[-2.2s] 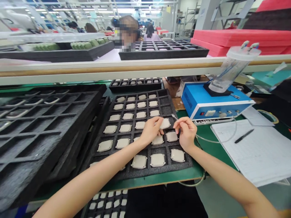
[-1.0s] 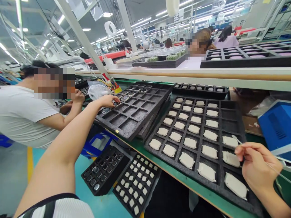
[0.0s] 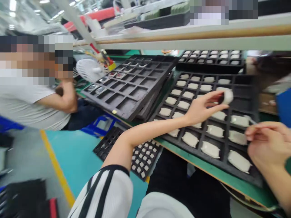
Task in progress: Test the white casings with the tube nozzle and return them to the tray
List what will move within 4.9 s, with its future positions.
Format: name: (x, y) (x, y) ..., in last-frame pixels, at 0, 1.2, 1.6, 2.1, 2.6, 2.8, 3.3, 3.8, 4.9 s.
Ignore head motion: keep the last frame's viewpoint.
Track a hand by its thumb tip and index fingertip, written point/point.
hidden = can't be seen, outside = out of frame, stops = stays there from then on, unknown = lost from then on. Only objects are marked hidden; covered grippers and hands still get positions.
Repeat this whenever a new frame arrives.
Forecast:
white casing: (227, 97) (211, 115) (216, 119) (221, 112) (221, 114) (221, 114) (223, 115) (225, 115) (221, 116)
left hand: (220, 107)/(227, 107) (214, 115)/(219, 113) (217, 127)/(222, 118) (222, 118)/(227, 107) (222, 122)/(230, 110) (222, 122)/(230, 111) (223, 122)/(229, 111) (228, 122)/(229, 111) (225, 122)/(228, 112)

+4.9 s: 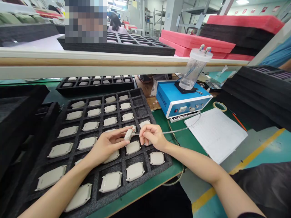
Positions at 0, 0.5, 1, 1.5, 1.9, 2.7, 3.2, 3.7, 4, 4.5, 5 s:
nozzle with clear tube: (137, 134) (137, 135) (137, 135) (137, 135) (136, 135) (137, 135) (137, 135) (136, 135) (150, 121) stops
white casing: (129, 135) (129, 135) (129, 135) (129, 135) (129, 135) (129, 135) (129, 136) (128, 136) (121, 129) (139, 106) (143, 112)
left hand: (132, 141)/(134, 127) (132, 141)/(134, 127) (132, 141)/(133, 127) (131, 141)/(133, 127) (131, 142)/(134, 128) (132, 141)/(134, 128) (131, 141)/(134, 128) (131, 140)/(133, 128) (120, 127)/(125, 127) (141, 106)/(139, 104) (141, 117)/(144, 110)
right hand: (142, 134)/(142, 137) (142, 135)/(142, 137) (142, 135)/(141, 137) (143, 135)/(141, 138) (143, 135)/(141, 137) (142, 135)/(141, 137) (142, 135)/(141, 138) (143, 133)/(142, 136) (157, 123)/(155, 126) (154, 123)/(153, 126) (153, 124)/(151, 127)

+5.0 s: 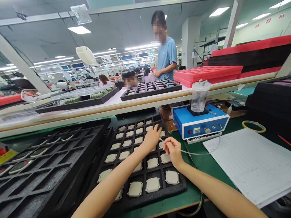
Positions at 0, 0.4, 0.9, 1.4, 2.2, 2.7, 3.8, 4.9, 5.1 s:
nozzle with clear tube: (162, 140) (159, 144) (159, 147) (159, 147) (155, 147) stops
white casing: hidden hidden hidden (86, 204) (150, 143) stops
left hand: (159, 137)/(161, 132) outside/(0, 194) unknown
right hand: (165, 143)/(164, 145) (164, 146)/(163, 146) (163, 146)/(162, 148) (161, 147)/(160, 150) stops

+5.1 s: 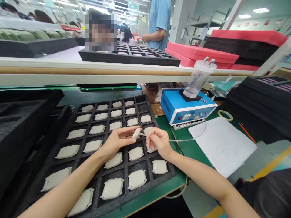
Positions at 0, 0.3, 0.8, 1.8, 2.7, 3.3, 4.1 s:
white casing: (137, 133) (137, 134) (137, 134) (137, 134) (136, 134) (137, 134) (131, 118)
left hand: (137, 141)/(140, 127) (137, 141)/(140, 128) (137, 141)/(140, 128) (138, 141)/(140, 128) (137, 141)/(140, 128) (137, 141)/(140, 128) (132, 115)/(136, 118)
right hand: (149, 136)/(148, 139) (149, 136)/(148, 140) (149, 136)/(148, 140) (150, 137)/(148, 140) (150, 136)/(148, 140) (150, 137)/(149, 140) (152, 141)/(149, 146)

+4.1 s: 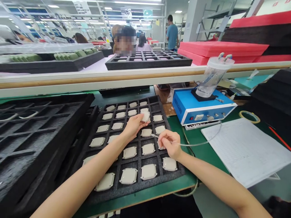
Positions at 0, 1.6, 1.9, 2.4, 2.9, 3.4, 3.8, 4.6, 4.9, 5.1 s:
nozzle with clear tube: (155, 136) (160, 142) (157, 138) (156, 136) (156, 135) (154, 135) (152, 137) (152, 134) stops
white casing: (145, 116) (155, 108) stops
white casing: hidden hidden hidden (144, 125) (138, 130) (142, 140) (141, 132) (147, 133) stops

